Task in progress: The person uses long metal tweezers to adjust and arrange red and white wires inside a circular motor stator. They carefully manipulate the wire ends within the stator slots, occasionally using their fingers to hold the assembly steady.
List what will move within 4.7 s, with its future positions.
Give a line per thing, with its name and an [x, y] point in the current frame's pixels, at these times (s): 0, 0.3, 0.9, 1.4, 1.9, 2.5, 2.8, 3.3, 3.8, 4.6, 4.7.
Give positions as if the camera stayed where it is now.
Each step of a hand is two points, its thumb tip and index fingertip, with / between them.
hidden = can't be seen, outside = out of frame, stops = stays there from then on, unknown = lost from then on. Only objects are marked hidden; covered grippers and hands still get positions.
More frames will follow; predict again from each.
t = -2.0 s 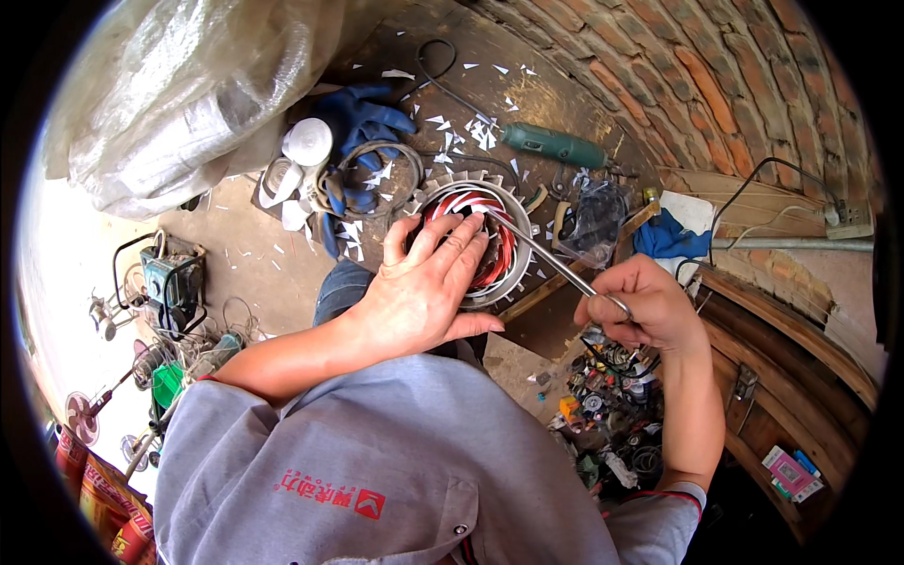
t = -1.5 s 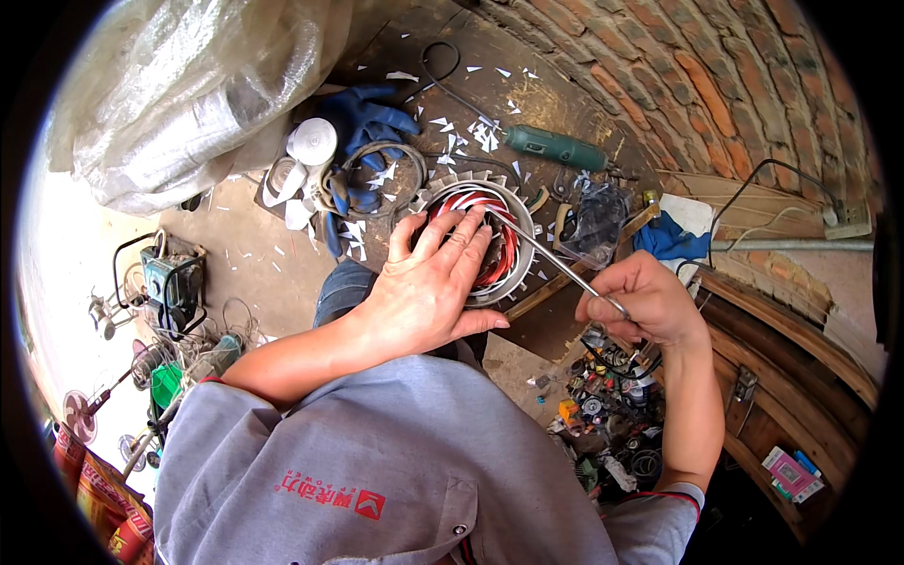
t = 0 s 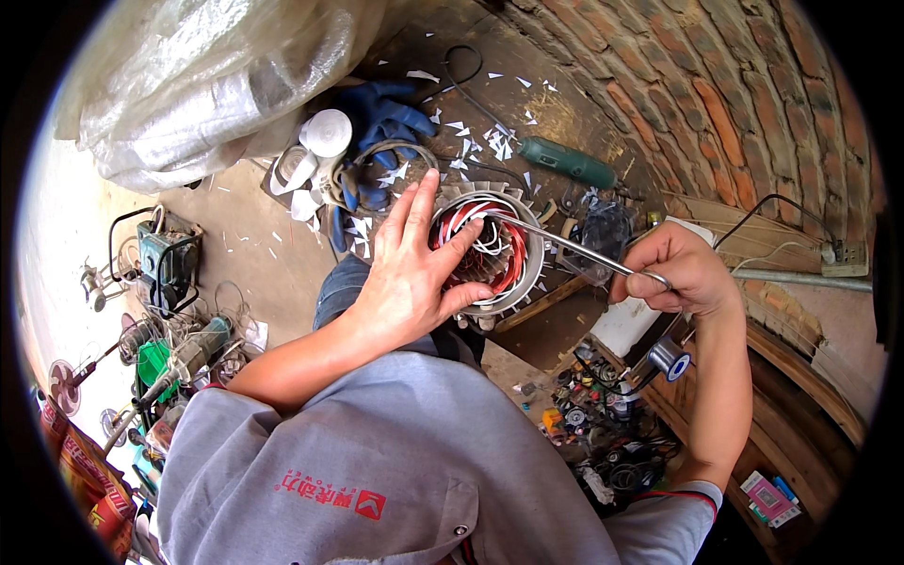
long metal scissors: [579, 250] [578, 248] [576, 250] [588, 282] [621, 246] [487, 366] [492, 352] [501, 338] stops
left hand: [482, 294]/[475, 223] [484, 297]/[479, 227] [482, 294]/[475, 226] [476, 286]/[475, 217] [441, 274]/[423, 197] [430, 306]/[430, 255] [433, 310]/[427, 243] [429, 313]/[418, 253] stops
right hand: [630, 285]/[623, 293] [626, 285]/[628, 290] [616, 285]/[623, 292] [643, 342]/[632, 324] [594, 278]/[575, 257] [531, 428]/[493, 437] [544, 397]/[504, 420] [559, 366]/[528, 402] [573, 358]/[544, 399] [565, 366]/[537, 404] [567, 362]/[538, 402]

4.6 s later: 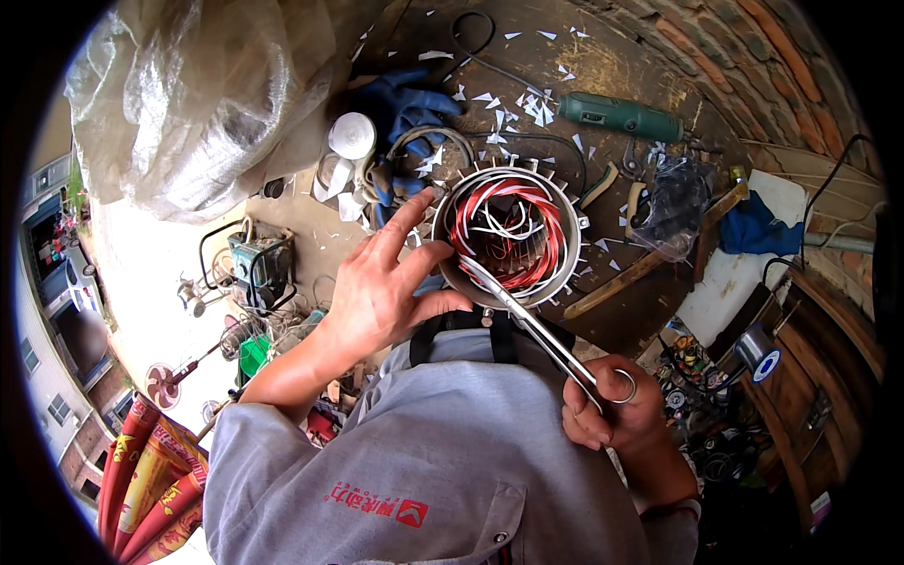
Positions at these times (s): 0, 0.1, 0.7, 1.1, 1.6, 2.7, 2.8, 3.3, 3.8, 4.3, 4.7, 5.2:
long metal scissors: [538, 329] [539, 330] [539, 324] [538, 322] [528, 329] [458, 341] [455, 338] [446, 337] [478, 341] [475, 337] [469, 332] [446, 331]
left hand: [463, 308]/[442, 249] [464, 309]/[441, 249] [464, 304]/[444, 247] [465, 306]/[441, 248] [464, 305]/[444, 244] [455, 327]/[456, 248] [457, 326]/[457, 247] [418, 281]/[401, 191] [434, 281]/[456, 206] [433, 280]/[461, 209] [433, 277]/[455, 210] [432, 275]/[454, 204]
right hand: [610, 368]/[577, 410] [613, 364]/[579, 408] [620, 358]/[611, 403] [617, 361]/[610, 400] [595, 370]/[566, 408] [444, 400]/[440, 417] [440, 396]/[433, 413] [435, 421]/[423, 422] [490, 415]/[453, 419] [482, 396]/[450, 411] [466, 398]/[444, 415] [417, 385]/[414, 412]

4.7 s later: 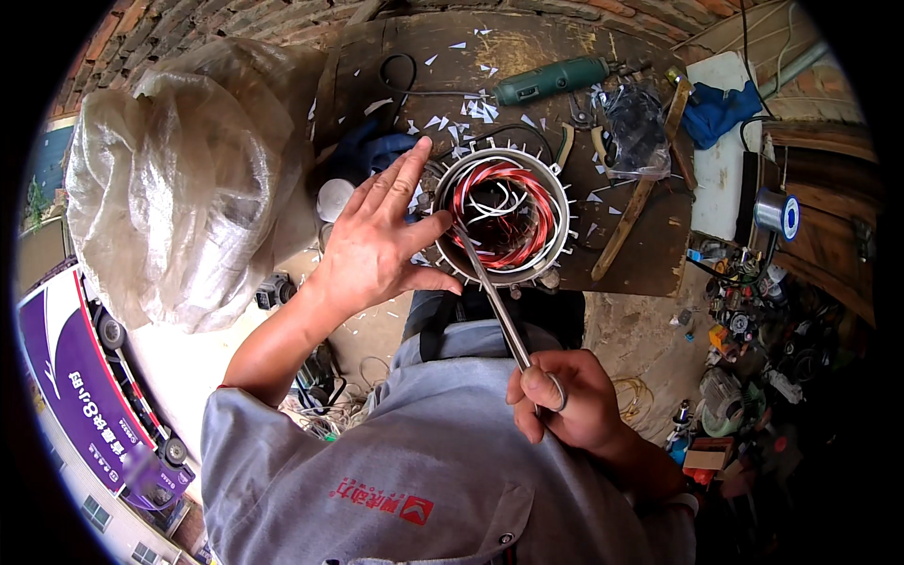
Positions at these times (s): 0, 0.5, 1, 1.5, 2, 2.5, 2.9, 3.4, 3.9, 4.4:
long metal scissors: [501, 314] [480, 321] [456, 327] [453, 324] [427, 349] [479, 315] [462, 298] [433, 307] [425, 288] [417, 275]
left hand: [452, 286]/[445, 219] [451, 285]/[442, 213] [453, 289]/[450, 221] [456, 292]/[444, 219] [397, 272]/[364, 176] [439, 268]/[454, 185] [435, 262]/[446, 189] [432, 256]/[441, 191] [435, 261]/[444, 193] [438, 259]/[452, 190]
right hand: [524, 374]/[513, 406] [473, 380]/[481, 412] [430, 384]/[440, 413] [426, 389]/[433, 407] [432, 442]/[440, 442] [490, 377]/[461, 403] [459, 356]/[435, 391] [401, 346]/[400, 399] [391, 326]/[383, 376] [375, 314]/[364, 348]

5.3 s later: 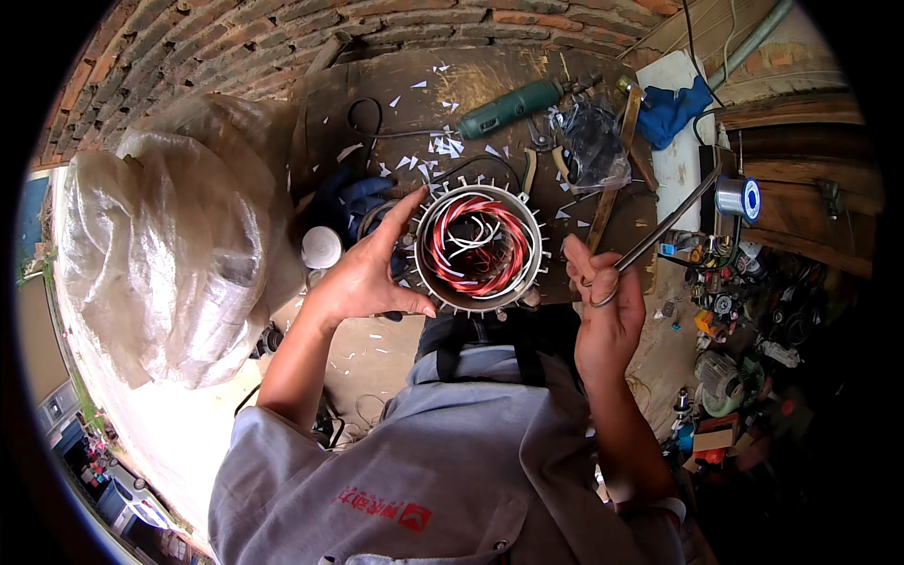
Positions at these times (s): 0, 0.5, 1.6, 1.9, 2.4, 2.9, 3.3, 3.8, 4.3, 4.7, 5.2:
long metal scissors: [657, 233] [591, 158] [563, 239] [563, 234] [615, 232] [635, 269] [589, 284] [585, 278] [582, 268] [576, 267] [568, 268]
thick white tape roll: [321, 247] [321, 247] [321, 247] [304, 189] [339, 173] stops
coiled grey cord loop: [387, 233] [387, 233] [402, 285] [415, 293] stops
left hand: [432, 320]/[419, 187] [482, 325]/[412, 218] [384, 291]/[377, 266] [331, 211]/[332, 188] [354, 247]/[349, 213] [361, 262]/[344, 227] [534, 297]/[514, 237] stops
right hand: [610, 270]/[591, 259] [566, 189]/[544, 193] [552, 306]/[546, 309] [548, 300]/[542, 303] [594, 301]/[587, 300] [644, 342]/[633, 347] [648, 332]/[618, 360] [658, 313]/[624, 351] [657, 295]/[631, 338] [632, 295]/[626, 339] [601, 310]/[607, 342]

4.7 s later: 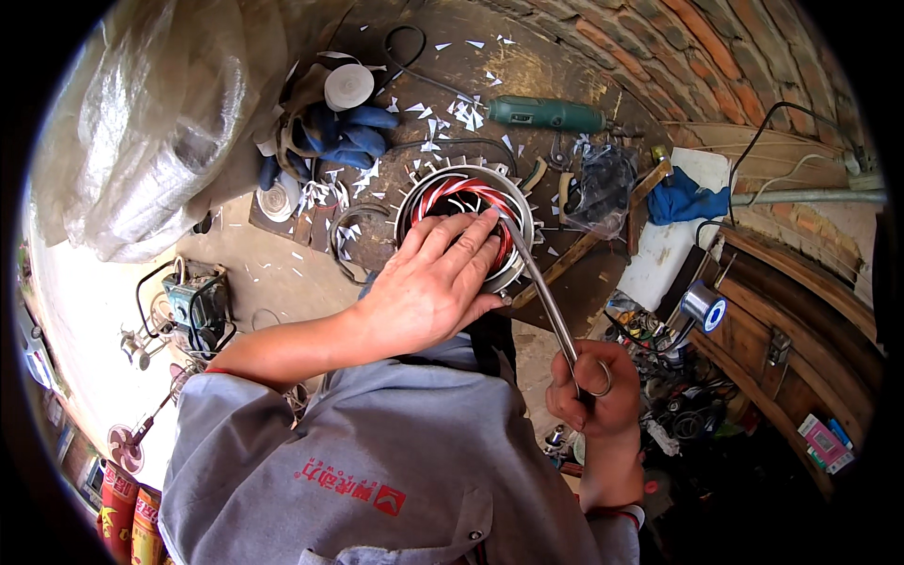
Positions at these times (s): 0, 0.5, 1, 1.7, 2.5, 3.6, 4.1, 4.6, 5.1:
long metal scissors: [545, 299] [538, 297] [495, 321] [528, 341] [510, 337] [496, 318] [534, 358] [474, 352] [467, 342]
left hand: [488, 302]/[492, 240] [492, 302]/[494, 240] [482, 320]/[479, 252] [476, 333]/[496, 280] [468, 328]/[499, 283] [468, 317]/[497, 285] [450, 335]/[480, 290] [438, 326]/[476, 289] [435, 323]/[473, 290]
right hand: [588, 353]/[559, 385] [553, 353]/[542, 381] [512, 415]/[516, 419] [559, 419]/[514, 427] [534, 420]/[483, 419] [498, 378]/[466, 393] [540, 460]/[488, 444] [484, 444]/[426, 426] [459, 433]/[408, 415]

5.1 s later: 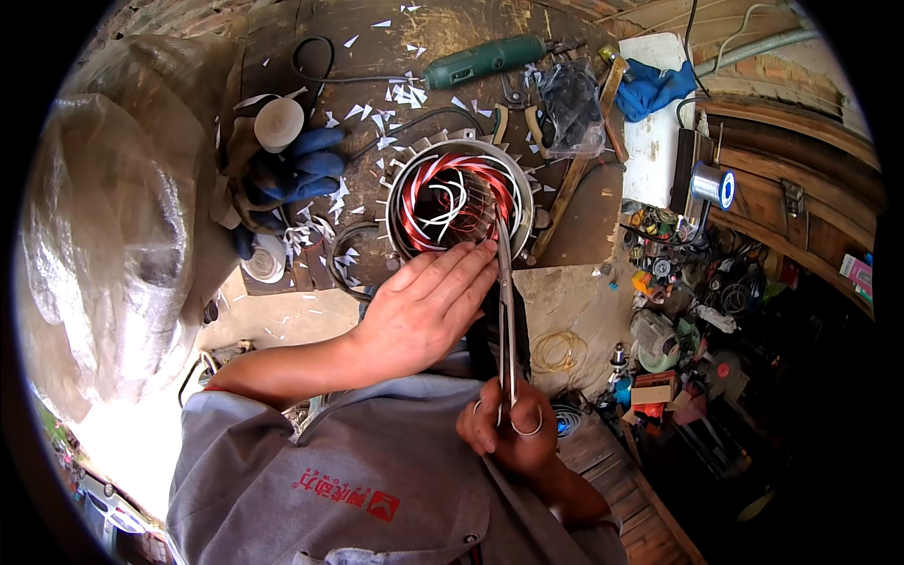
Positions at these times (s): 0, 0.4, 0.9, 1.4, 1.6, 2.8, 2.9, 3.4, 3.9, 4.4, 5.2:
long metal scissors: [507, 318] [504, 315] [499, 313] [501, 311] [490, 334] [616, 144] [616, 130] [617, 276] [545, 309] [542, 306] [515, 297]
motor stator with red windings: [460, 205] [461, 205] [462, 207] [463, 209] [464, 207] [468, 194] [473, 190] [487, 200] stops
left hand: [468, 311]/[491, 264] [468, 313]/[490, 264] [473, 310]/[488, 268] [472, 312]/[491, 268] [470, 310]/[491, 265] [398, 196]/[382, 144] [408, 204]/[388, 148] [446, 207]/[450, 179] [481, 214]/[497, 189] [478, 221]/[507, 195] [477, 226]/[504, 199]
right hand: [537, 409]/[481, 410] [532, 404]/[481, 404] [526, 384]/[470, 391] [512, 380]/[476, 392] [496, 426]/[491, 431] [571, 171]/[555, 159] [574, 156]/[557, 145] [609, 353]/[590, 350] [563, 385]/[539, 394] [570, 379]/[530, 389] [500, 354]/[486, 370]

